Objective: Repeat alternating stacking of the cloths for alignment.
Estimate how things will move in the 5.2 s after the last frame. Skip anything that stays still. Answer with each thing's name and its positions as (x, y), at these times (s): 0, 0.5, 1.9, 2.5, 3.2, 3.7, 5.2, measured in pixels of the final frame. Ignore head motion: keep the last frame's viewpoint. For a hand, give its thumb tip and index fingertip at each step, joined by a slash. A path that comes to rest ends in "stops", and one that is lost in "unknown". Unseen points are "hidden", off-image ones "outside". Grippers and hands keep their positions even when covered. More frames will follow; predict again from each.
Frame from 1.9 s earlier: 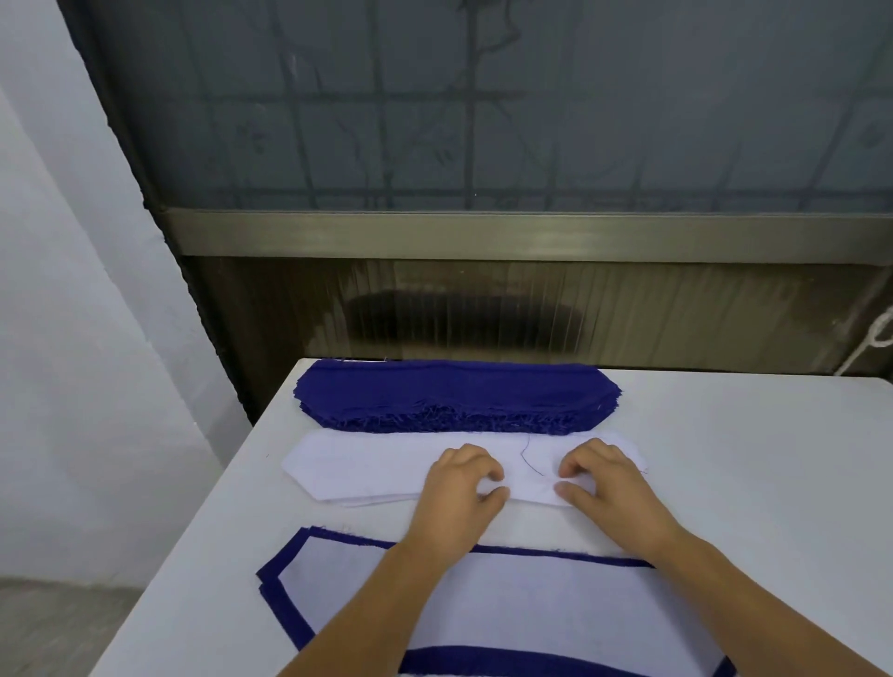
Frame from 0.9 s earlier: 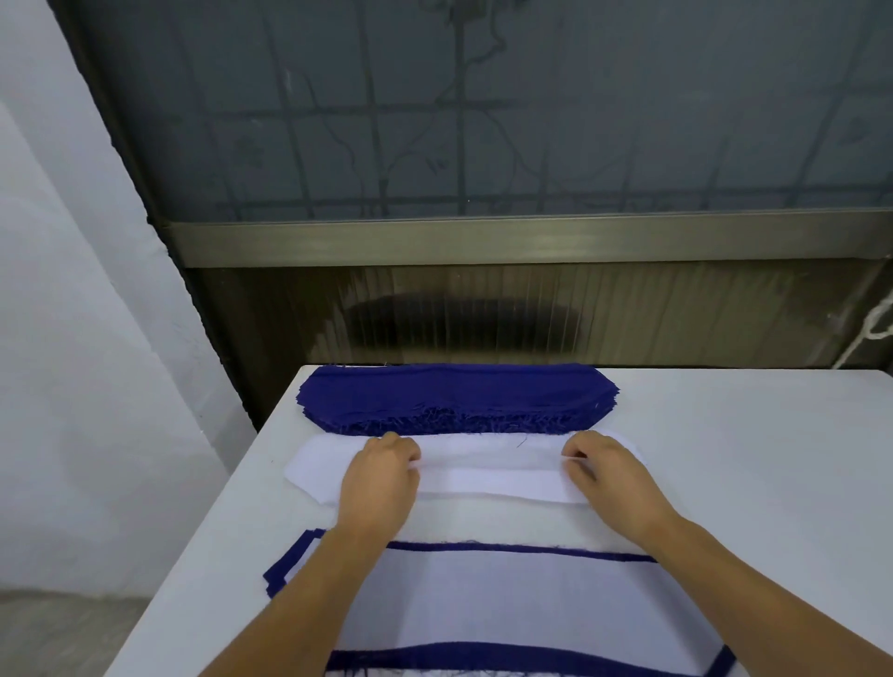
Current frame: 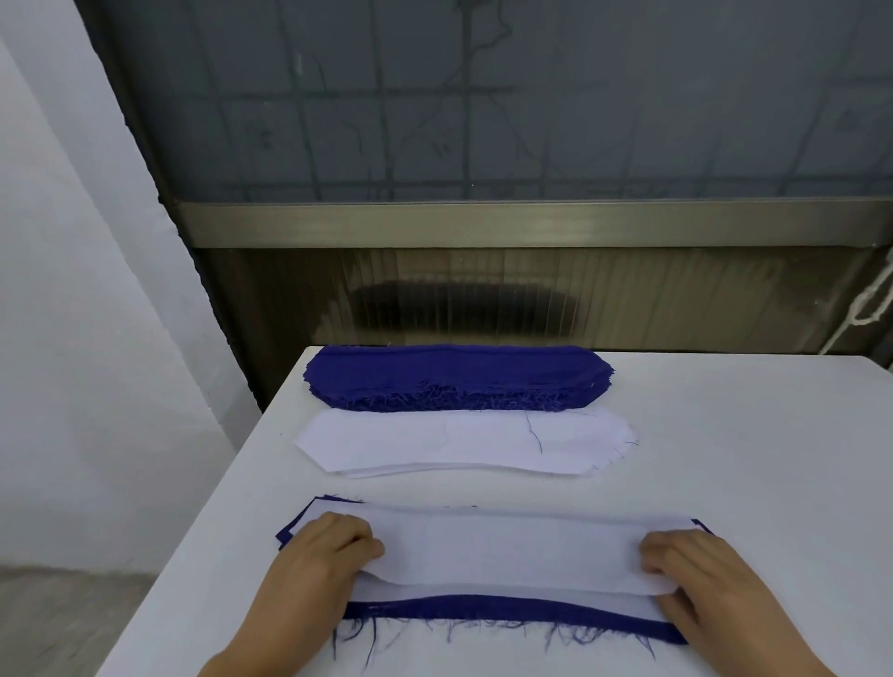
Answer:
dark blue cloth piece: (459, 367) (459, 367) (459, 367) (455, 367) (462, 394) (498, 501) (505, 565)
left hand: (348, 562)/(377, 560) (349, 562)/(373, 569) (481, 376)/(487, 357) (505, 370)/(494, 356) (408, 393)/(415, 384) (369, 504)/(378, 499) (323, 535)/(337, 555)
right hand: (671, 552)/(648, 570) (677, 585)/(656, 590) (549, 368)/(545, 366) (542, 348)/(548, 368) (578, 450)/(570, 441) (644, 524)/(632, 531) (690, 583)/(684, 577)

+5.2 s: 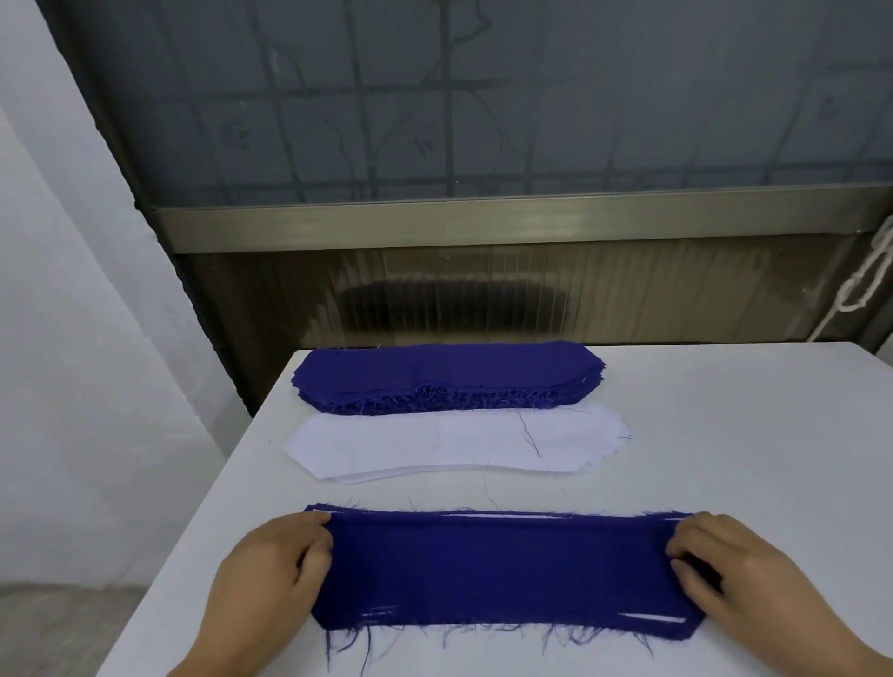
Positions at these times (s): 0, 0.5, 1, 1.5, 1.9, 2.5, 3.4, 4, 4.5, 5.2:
white cloth piece: (458, 440) (458, 440) (458, 441) (459, 438) (472, 429) (500, 543) (503, 560) (499, 574) stops
left hand: (315, 544)/(329, 564) (493, 444)/(496, 426) (512, 450)/(498, 432) (478, 423)/(481, 424) (391, 426)/(399, 417) (354, 574)/(380, 553) (372, 594)/(379, 585) (455, 466)/(460, 456) (516, 453)/(505, 439) (508, 423)/(500, 435)
right hand: (686, 576)/(679, 572) (564, 449)/(557, 442) (562, 421)/(577, 445) (558, 431)/(557, 423) (559, 429)/(553, 432) (655, 539)/(621, 543) (651, 592)/(650, 592) (566, 455)/(561, 449) (549, 431)/(554, 446) (539, 423)/(554, 440)

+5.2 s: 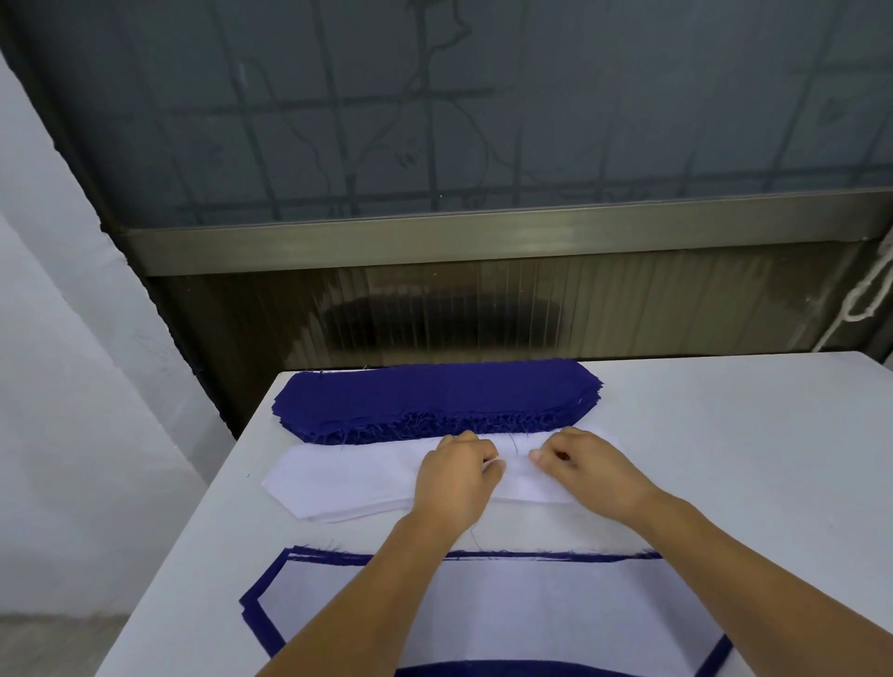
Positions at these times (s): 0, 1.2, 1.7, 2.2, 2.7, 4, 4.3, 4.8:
white cloth piece: (449, 470) (493, 590) (496, 602) (500, 610) stops
dark blue cloth piece: (438, 389) (438, 389) (438, 389) (438, 389) (438, 389) (452, 381) (457, 423) (491, 587)
left hand: (499, 452)/(492, 464) (336, 640)/(354, 623) (334, 656)/(357, 638) (353, 559)/(335, 577) (477, 391)/(477, 370) (404, 383)/(409, 368) (360, 446)/(372, 426) (292, 656)/(328, 608)
right hand: (533, 453)/(549, 470) (672, 618)/(646, 619) (662, 637)/(671, 650) (660, 565)/(671, 567) (519, 393)/(518, 385) (533, 378)/(526, 376) (579, 450)/(560, 432) (694, 634)/(641, 620)

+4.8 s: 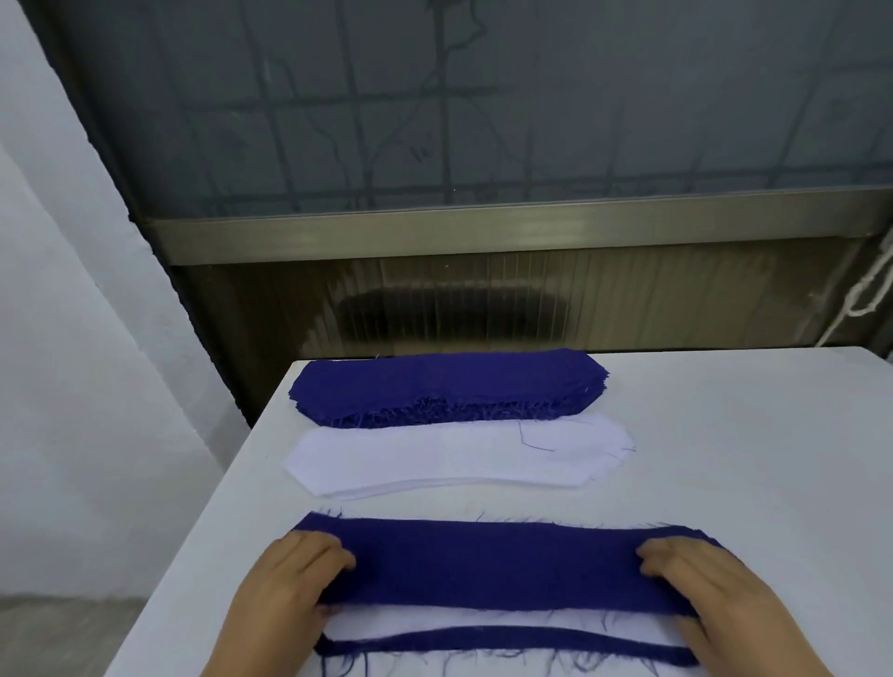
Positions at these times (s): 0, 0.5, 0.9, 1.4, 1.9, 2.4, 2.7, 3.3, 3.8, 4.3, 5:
dark blue cloth piece: (500, 564) (501, 572) (500, 583) (499, 584) (493, 587) (506, 582) stops
dark blue cloth piece: (449, 378) (449, 378) (449, 378) (449, 378) (449, 378) (449, 378) (449, 378) (451, 380) (453, 379) (484, 493) (495, 512)
left hand: (312, 620)/(346, 577) (280, 628)/(335, 575) (289, 575)/(322, 576) (291, 567)/(326, 547) (259, 591)/(301, 555) (318, 510)/(338, 494) (441, 422)/(447, 395) (491, 384)/(477, 366) (475, 361)/(476, 359) (394, 504)/(394, 503) (318, 545)/(338, 532)
right hand: (695, 602)/(644, 591) (698, 625)/(642, 591) (697, 617)/(649, 605) (690, 578)/(668, 592) (646, 593)/(638, 600) (613, 522)/(637, 531) (534, 395)/(528, 389) (526, 364)/(533, 381) (505, 378)/(508, 365) (627, 547)/(623, 557) (677, 531)/(656, 532)

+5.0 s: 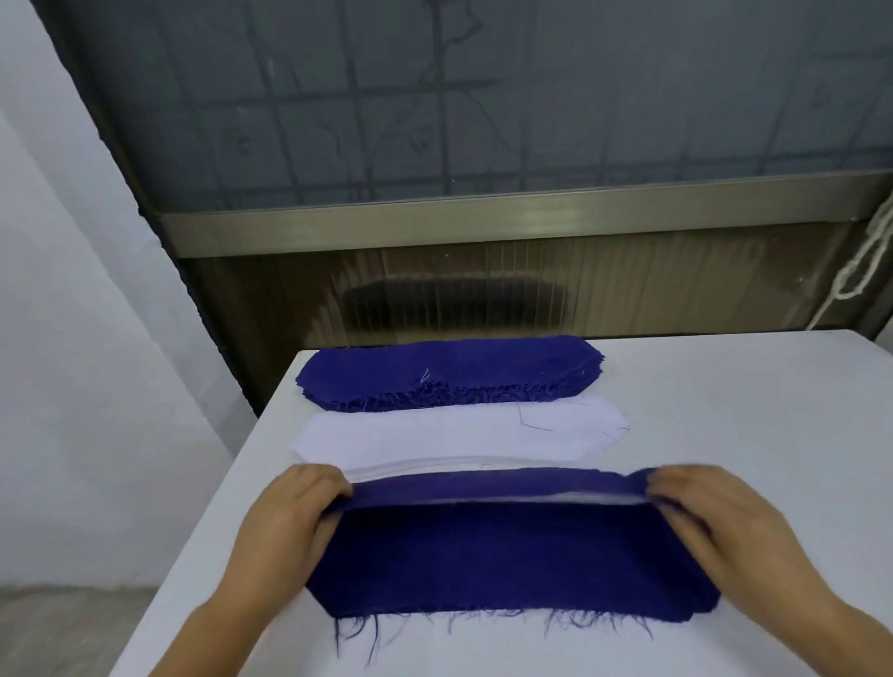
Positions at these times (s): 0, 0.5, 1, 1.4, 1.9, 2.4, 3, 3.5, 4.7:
dark blue cloth piece: (495, 486) (504, 550) (502, 554) (486, 554) stops
left hand: (329, 517)/(348, 505) (303, 598)/(347, 558) (314, 577)/(352, 567) (299, 586)/(333, 575) (389, 510)/(377, 529) (451, 485)/(453, 482) (517, 434)/(508, 417) (502, 403)/(500, 413) (335, 437)/(342, 429)
right hand: (666, 495)/(648, 499) (674, 555)/(656, 564) (670, 565)/(659, 571) (645, 570)/(638, 553) (687, 556)/(674, 545) (554, 441)/(554, 431) (553, 414)/(569, 434) (524, 437)/(532, 413) (563, 418)/(563, 419)

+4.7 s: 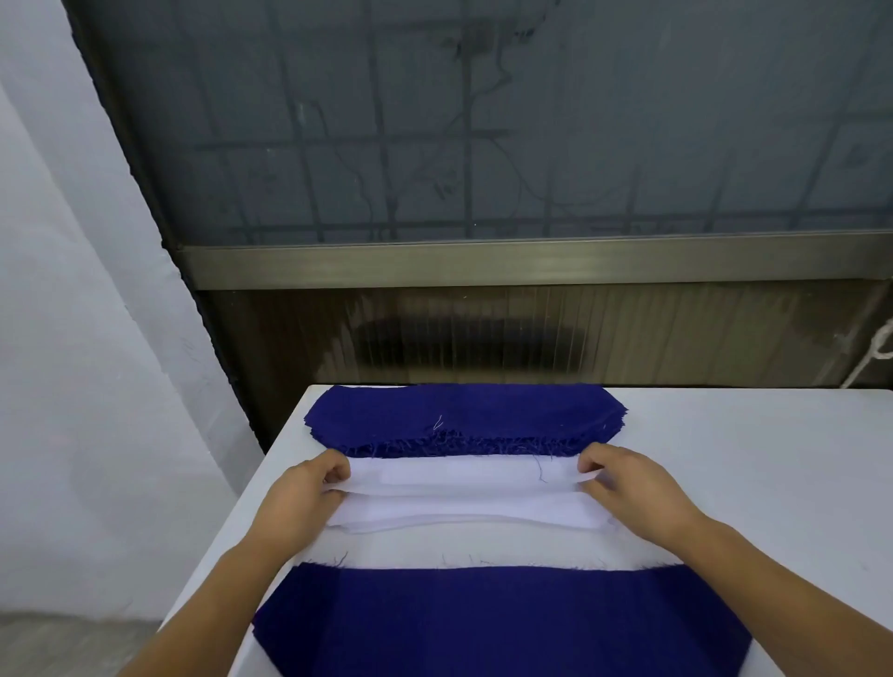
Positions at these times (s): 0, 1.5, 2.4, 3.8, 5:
white cloth piece: (463, 480) (501, 625) (499, 645) (499, 645) hidden
white cloth piece: (467, 510) (467, 510) (471, 488) (500, 625) (497, 632)
left hand: (341, 485)/(349, 476) (348, 631)/(333, 647) (501, 492)/(490, 484) (325, 644)/(345, 627) (332, 611)/(313, 649)
right hand: (583, 478)/(585, 480) (681, 611)/(694, 635) (577, 463)/(597, 492) (676, 603)/(649, 609) (670, 614)/(713, 643)

